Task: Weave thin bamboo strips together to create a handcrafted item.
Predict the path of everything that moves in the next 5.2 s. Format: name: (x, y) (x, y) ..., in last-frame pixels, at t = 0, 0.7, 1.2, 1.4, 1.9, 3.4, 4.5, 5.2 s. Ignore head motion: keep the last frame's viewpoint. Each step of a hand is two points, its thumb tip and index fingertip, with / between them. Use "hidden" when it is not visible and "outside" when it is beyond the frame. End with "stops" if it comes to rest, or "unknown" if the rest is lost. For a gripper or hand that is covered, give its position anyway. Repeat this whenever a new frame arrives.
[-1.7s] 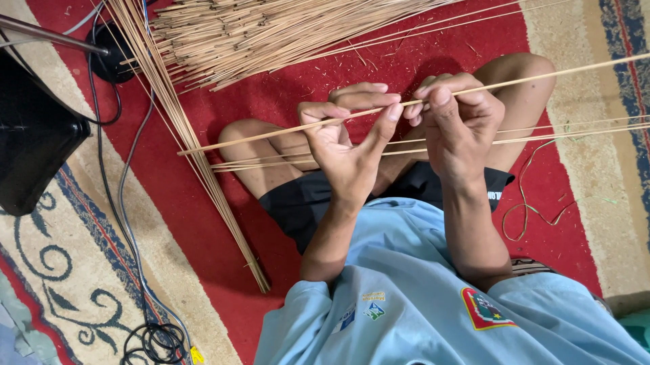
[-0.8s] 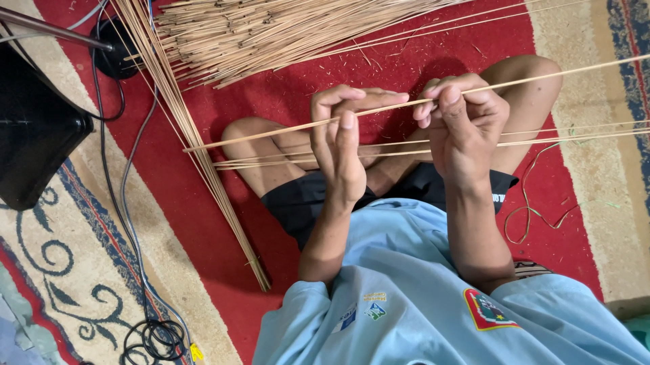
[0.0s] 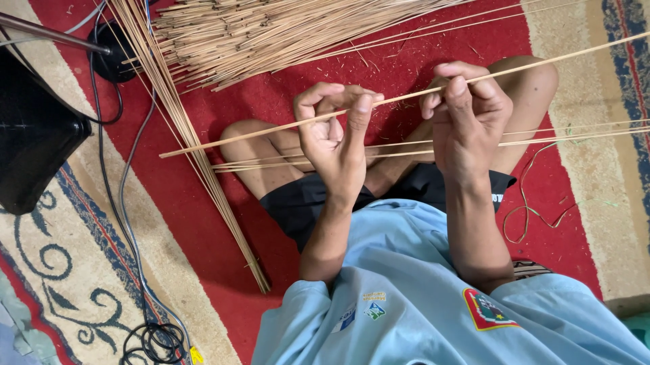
thin bamboo strip: (406, 96) (409, 96) (395, 98) (389, 100) (370, 101) (345, 109) (342, 104) (337, 106)
left hand: (364, 101)/(340, 92) (357, 109)/(362, 94) (365, 102)/(373, 98) (366, 105)/(371, 102) (358, 105)/(358, 99) (372, 104)/(375, 97) (354, 103)/(358, 96) (347, 102)/(355, 96)
right hand: (458, 81)/(442, 84) (456, 77)/(455, 72) (433, 86)/(435, 60) (429, 85)/(450, 38) (442, 86)/(460, 35) (422, 82)/(434, 39) (458, 67)/(459, 42) (446, 76)/(442, 62)

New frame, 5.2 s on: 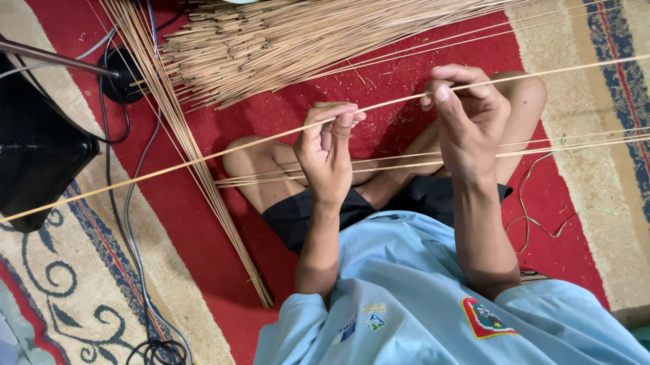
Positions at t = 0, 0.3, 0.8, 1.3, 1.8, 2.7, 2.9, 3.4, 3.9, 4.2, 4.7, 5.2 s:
left hand: (345, 115)/(353, 109) (345, 114)/(360, 113) (336, 115)/(347, 113) (340, 122)/(356, 121) (341, 123)/(361, 120) (358, 113)/(365, 114) (352, 114)/(359, 113) (372, 116)/(377, 115) (356, 116)/(364, 119) (355, 116)/(363, 119) (362, 115)/(366, 119) (370, 117)/(372, 122)
right hand: (438, 89)/(434, 76) (445, 85)/(425, 91) (478, 72)/(453, 89) (429, 92)/(417, 108) (387, 119)/(385, 132) (394, 116)/(394, 118) (414, 110)/(403, 95) (414, 106)/(404, 104) (407, 115)/(403, 106) (430, 110)/(416, 107) (441, 92)/(434, 85) (429, 101)/(428, 82)

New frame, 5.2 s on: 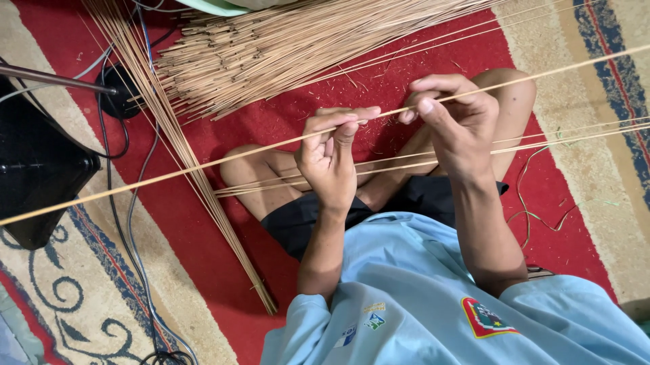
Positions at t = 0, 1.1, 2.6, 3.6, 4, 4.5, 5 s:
thin bamboo strip: (325, 131) (322, 127) (291, 140) (263, 144) (264, 148) (277, 150) (280, 170)
left hand: (357, 118)/(360, 122) (341, 121)/(334, 119) (355, 120)/(342, 121) (359, 118)/(340, 117) (335, 121)/(343, 120) (354, 123)/(367, 128) (363, 132)/(377, 132)
right hand: (418, 100)/(415, 80) (437, 88)/(428, 80) (415, 106)/(405, 94) (403, 108)/(387, 110) (418, 101)/(411, 99) (404, 110)/(403, 112) (444, 97)/(405, 117)

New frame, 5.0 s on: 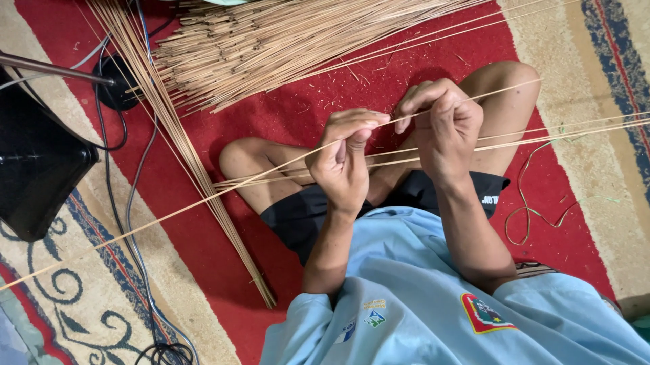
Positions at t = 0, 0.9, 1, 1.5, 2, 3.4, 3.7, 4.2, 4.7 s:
thin bamboo strip: (279, 166) (264, 164) (264, 165) (260, 150) (281, 158) (268, 149) (285, 143) (305, 108) (320, 119)
left hand: (365, 127)/(379, 127) (370, 119)/(361, 125) (363, 119)/(356, 124) (351, 117)/(344, 120) (370, 116)/(363, 121) (372, 118)/(351, 121) (366, 116)/(355, 118) (270, 120)/(280, 116) (334, 115)/(344, 114)
right hand: (448, 91)/(408, 112) (411, 102)/(399, 123) (398, 116)/(390, 121) (402, 115)/(396, 119) (424, 88)/(414, 99) (540, 74)/(515, 76) (457, 85)/(444, 88) (640, 44)/(616, 44) (413, 111)/(417, 102)

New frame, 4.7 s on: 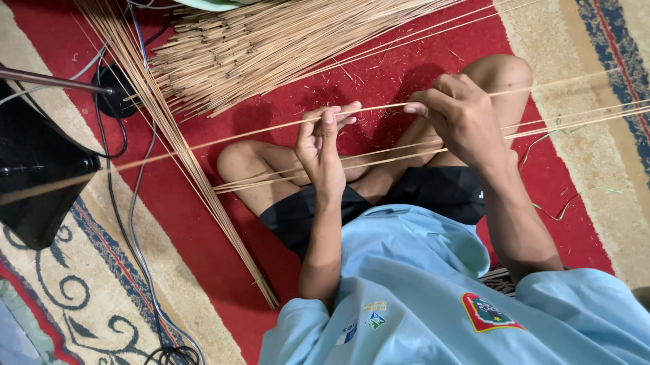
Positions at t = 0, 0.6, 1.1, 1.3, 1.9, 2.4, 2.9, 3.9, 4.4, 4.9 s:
thin bamboo strip: (315, 120) (333, 117) (353, 118) (375, 120) (429, 120) (412, 129) (414, 135) hidden hidden hidden
small bunch of bamboo strips: (427, 149) (427, 149) (427, 149) (427, 149) (427, 149) (427, 149) (407, 143) (414, 145) (422, 128) (424, 126)
left hand: (328, 115)/(338, 113) (261, 129)/(270, 119) (282, 128)/(300, 119) (305, 126)/(323, 117) (302, 130)/(312, 122) (320, 154)/(308, 133) (324, 171)/(315, 150) (330, 151)/(312, 160) (253, 133)/(281, 117) (335, 158)/(325, 150)
right hand: (408, 109)/(412, 99) (445, 100)/(444, 94) (408, 111)/(409, 113) (396, 121)/(393, 122) (389, 129)/(393, 131) (341, 146)/(339, 148) (365, 150)/(364, 149) (345, 163)/(336, 147) (355, 146)/(359, 144) (350, 151)/(355, 149)

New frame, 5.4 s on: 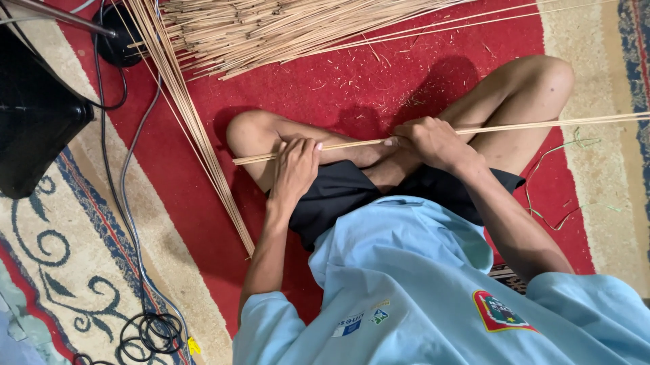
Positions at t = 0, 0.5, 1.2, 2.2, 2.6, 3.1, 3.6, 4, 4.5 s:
thin bamboo strip: hidden hidden hidden (430, 14) (436, 4) (455, 11) (485, 43) (489, 64) (501, 76)
left hand: (320, 145)/(314, 151) (322, 143)/(316, 149) (314, 99)/(310, 107) (319, 76)/(316, 61) (287, 20)/(290, 11) (302, 46)/(321, 42) (333, 93)/(349, 86) (349, 98)/(369, 91) (349, 111)/(368, 100)
right hand: (397, 142)/(397, 142) (391, 141)/(397, 130) (418, 74)/(417, 75) (421, 13)/(424, 26) outside/(421, 2) outside (481, 32)/(470, 49) (431, 71)/(421, 77) (471, 80)/(458, 86)

